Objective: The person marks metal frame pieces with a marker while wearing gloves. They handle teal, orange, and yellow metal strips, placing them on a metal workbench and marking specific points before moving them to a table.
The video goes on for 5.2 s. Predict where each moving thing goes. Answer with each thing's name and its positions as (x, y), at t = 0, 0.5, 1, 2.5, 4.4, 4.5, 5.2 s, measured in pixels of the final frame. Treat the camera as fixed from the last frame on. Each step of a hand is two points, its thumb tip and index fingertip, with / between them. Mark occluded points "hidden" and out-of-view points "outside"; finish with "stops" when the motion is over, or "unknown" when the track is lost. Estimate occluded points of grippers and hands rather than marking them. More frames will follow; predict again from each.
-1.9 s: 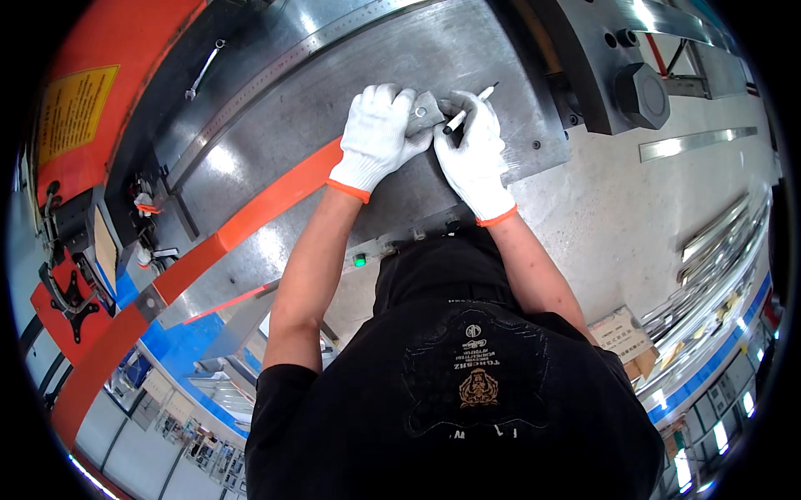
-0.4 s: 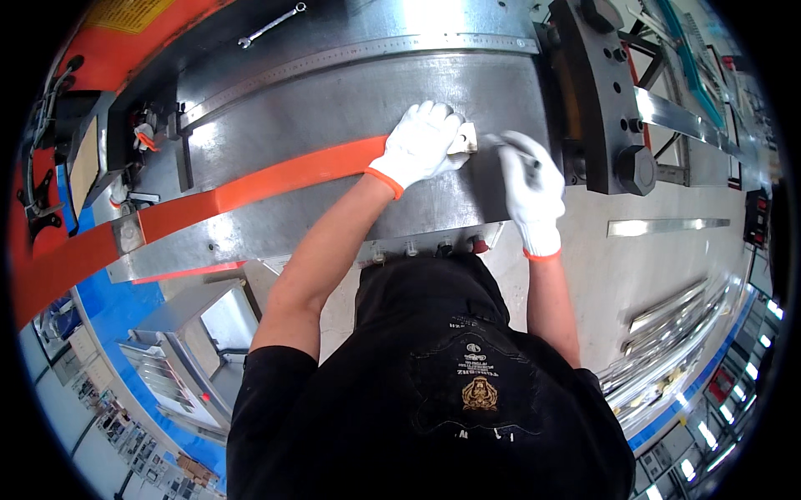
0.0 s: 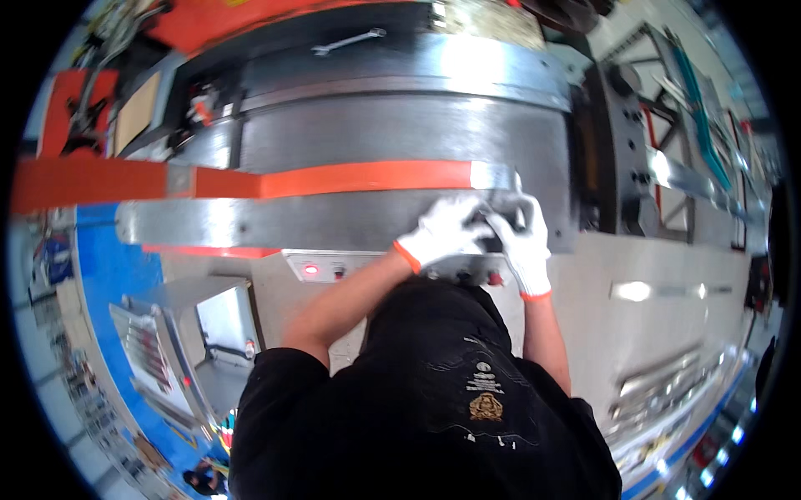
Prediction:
orange-sleeved bent metal strip: (260, 185) (264, 183) (303, 205) (680, 151) hidden hidden hidden
white marker pen: (518, 197) (522, 207) (591, 265) hidden hidden hidden hidden
left hand: (484, 224)/(478, 205) (198, 165)/(189, 144) (76, 335)/(84, 263) (706, 131)/(691, 109) (420, 468)/(424, 465) (416, 469)/(420, 466) (353, 473)/(345, 473)
right hand: (495, 214)/(510, 198) (492, 219)/(504, 209) (556, 271)/(578, 270) (630, 350)/(628, 356) (482, 333)/(485, 321) (478, 335)/(481, 324) (516, 421)/(523, 409)

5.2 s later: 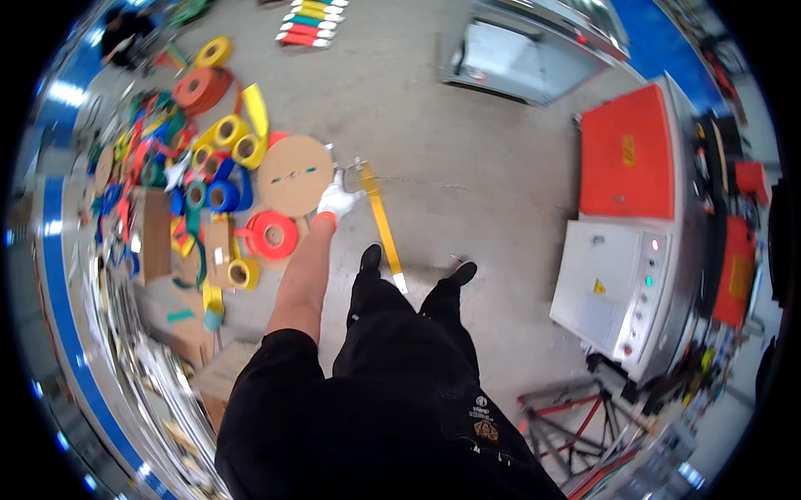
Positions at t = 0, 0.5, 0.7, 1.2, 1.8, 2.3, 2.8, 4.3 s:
yellow-sleeved bent metal strip: (373, 194) (374, 195) (375, 200) (494, 251) (603, 298) (671, 284) (695, 281) (682, 249)
left hand: (362, 193)/(338, 172) (380, 180)/(386, 173) (418, 180)/(420, 174) (671, 290)/(673, 256) (740, 313)/(744, 305) unknown
right hand: (538, 410)/(536, 410) (393, 464)/(390, 464) (345, 458)/(342, 458) (418, 441)/(411, 440) (494, 439)/(487, 435) (507, 411)/(498, 409) (570, 412)/(563, 409) (642, 406)/(640, 403)

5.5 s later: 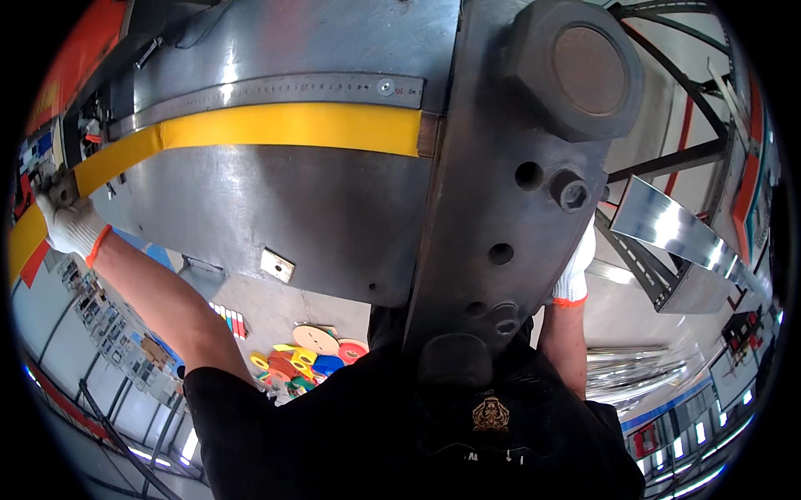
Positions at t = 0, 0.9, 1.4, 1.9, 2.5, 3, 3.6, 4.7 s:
left hand: (44, 201)/(49, 181) (43, 197)/(48, 178) (42, 198)/(47, 177) (43, 203)/(48, 180) (42, 194)/(46, 172) (112, 146)/(100, 177) (342, 134)/(254, 101) (342, 124)/(272, 92)
right hand: (555, 206)/(559, 187) (588, 205)/(571, 185) (590, 203)/(580, 179) (586, 201)/(578, 179) (591, 200)/(581, 180) (587, 185)/(573, 161) (582, 165)/(561, 133) (592, 139)/(556, 127)

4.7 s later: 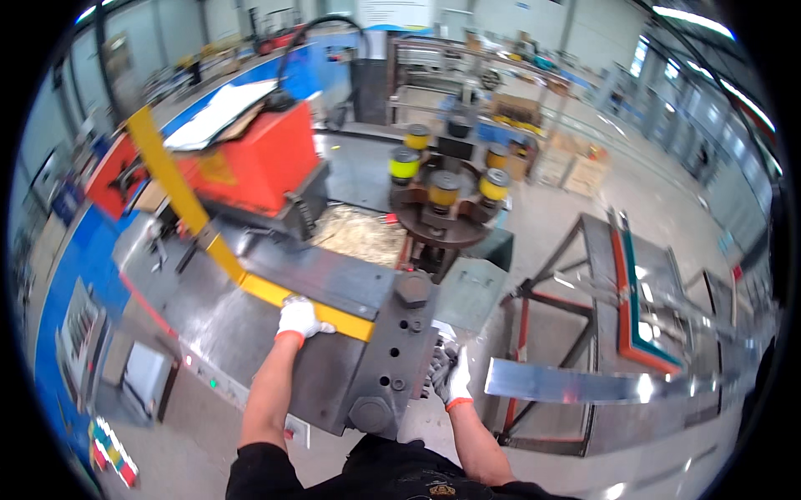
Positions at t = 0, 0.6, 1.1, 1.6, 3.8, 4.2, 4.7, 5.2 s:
yellow-sleeved bent metal strip: (242, 278) (241, 281) (249, 279) (239, 286) (203, 297) (191, 308) stops
small metal template plate with hole: (265, 383) (265, 383) (265, 383) (265, 383) (265, 383) (265, 383) (271, 386) (308, 370)
white marker pen: hidden hidden hidden hidden (291, 494) (297, 398) (318, 409) (314, 409)
left hand: (335, 329)/(308, 300) (334, 329)/(302, 302) (340, 328)/(305, 296) (334, 324)/(306, 300) (172, 250)/(173, 244) (154, 267)/(152, 255) (264, 389)/(273, 373) (301, 369)/(307, 363)
right hand: (468, 347)/(448, 347) (456, 340)/(440, 336) (448, 341)/(437, 337) (460, 348)/(459, 339) (279, 476)/(290, 480) (269, 404)/(282, 392) (289, 413)/(299, 405) (289, 415)/(295, 407)

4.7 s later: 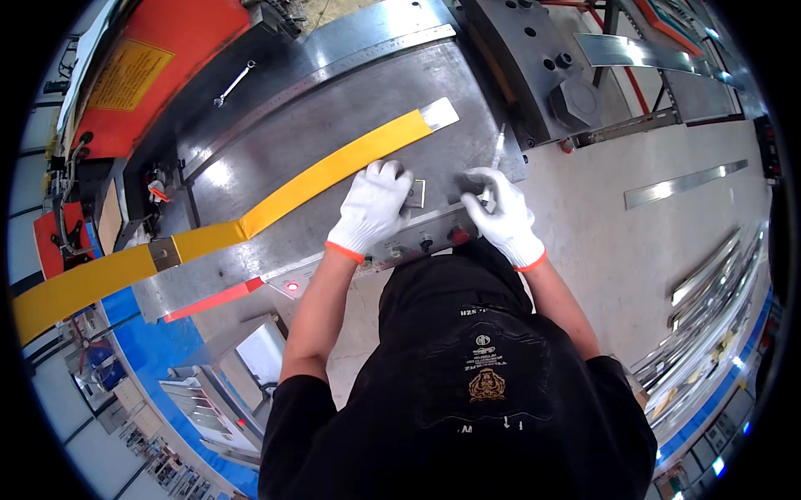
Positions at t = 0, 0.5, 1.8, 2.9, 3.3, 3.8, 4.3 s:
yellow-sleeved bent metal strip: (243, 229) (243, 229) (245, 220) (244, 217) (236, 223) (243, 229) (311, 303)
small metal template plate with hole: (412, 192) (434, 137) (442, 119) (443, 122) (453, 195) (522, 238) (626, 269)
white marker pen: (496, 160) (492, 163) (491, 114) (452, 96) (480, 155) (543, 211) (638, 273)
left hand: (407, 204)/(403, 174) (429, 140)/(425, 132) (444, 135)/(434, 104) (449, 132)/(436, 107) (456, 202)/(447, 161) (192, 245)/(171, 235) (183, 310)/(190, 278)
right hand: (467, 197)/(472, 174) (470, 198)/(473, 177) (482, 125)/(482, 103) (445, 97)/(450, 89) (462, 169)/(472, 151) (537, 229)/(549, 217) (639, 269)/(645, 268)

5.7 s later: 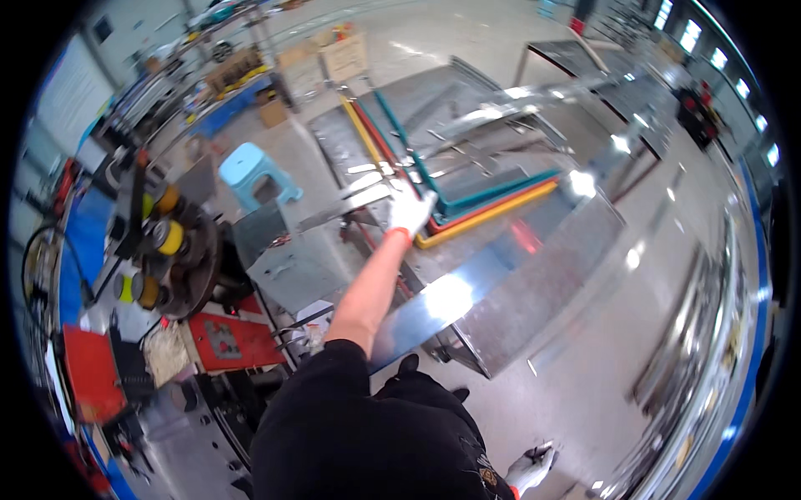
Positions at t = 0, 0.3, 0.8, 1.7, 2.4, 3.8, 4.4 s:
white marker pen: (546, 451) hidden hidden outside hidden hidden hidden
left hand: (442, 193)/(414, 181) (471, 247)/(473, 211) (489, 197)/(483, 177) outside outside unknown
right hand: (549, 453)/(551, 450) (559, 417)/(559, 413) (555, 423)/(553, 421) outside outside unknown

